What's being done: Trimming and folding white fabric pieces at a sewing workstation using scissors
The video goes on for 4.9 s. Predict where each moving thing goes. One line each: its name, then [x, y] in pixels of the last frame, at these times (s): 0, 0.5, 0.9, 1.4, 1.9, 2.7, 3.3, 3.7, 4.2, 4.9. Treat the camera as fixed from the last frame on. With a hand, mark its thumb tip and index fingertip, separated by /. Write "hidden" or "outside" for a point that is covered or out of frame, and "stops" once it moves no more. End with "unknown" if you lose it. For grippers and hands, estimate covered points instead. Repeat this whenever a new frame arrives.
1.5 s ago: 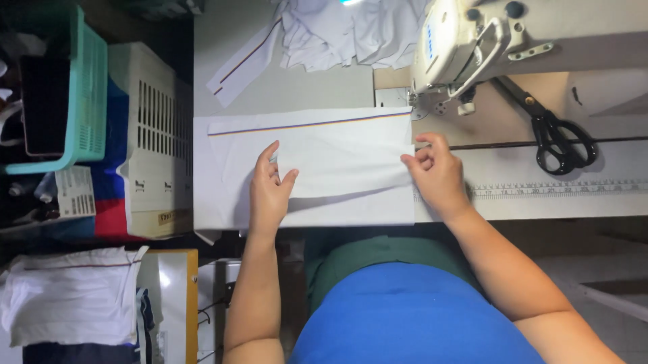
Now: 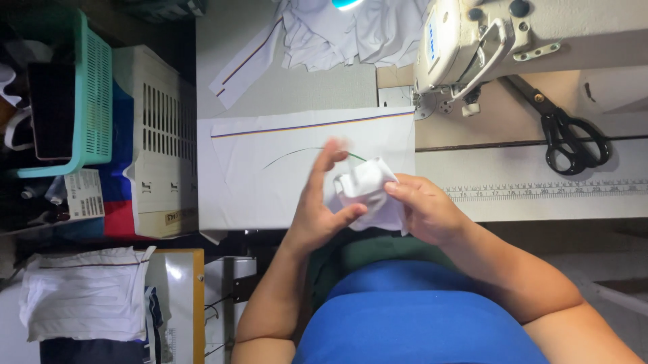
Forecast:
small plain white fabric piece: [371, 194] [378, 173] [372, 165] [366, 153] [364, 154] [366, 156] [362, 165] [358, 161] [363, 168] [364, 170]
left hand: [367, 210]/[341, 147] [348, 192]/[341, 187] [330, 161]/[324, 159] [327, 147]/[329, 132] [318, 152]/[321, 138] [317, 158]/[320, 142] [313, 196]/[311, 190] [306, 175]/[302, 177] [326, 187]/[325, 177] [344, 22]/[341, 11]
right hand: [390, 185]/[372, 185] [396, 170]/[402, 147] [406, 155]/[414, 126] [416, 153]/[413, 134] [408, 160]/[411, 136] [411, 159]/[419, 119] [399, 184]/[401, 180] [402, 181]/[403, 180] [402, 186]/[405, 183] [426, 168]/[424, 163]

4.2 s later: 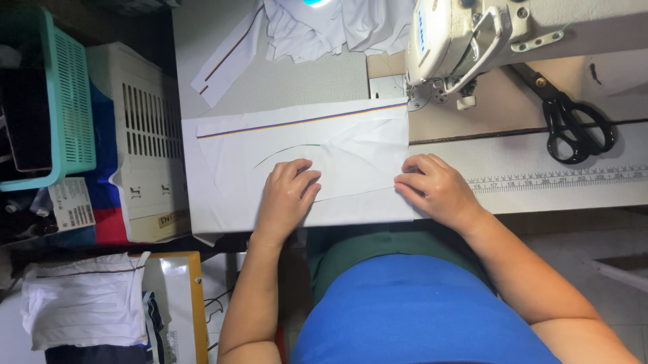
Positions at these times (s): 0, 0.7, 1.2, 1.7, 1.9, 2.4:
left hand: [318, 186]/[317, 175] [329, 8]/outside outside outside outside outside
right hand: [397, 182]/[399, 179] [421, 164]/[419, 158] [424, 164]/[423, 161] [426, 167]/[425, 165] [424, 169]/[423, 167] [419, 166]/[418, 165]

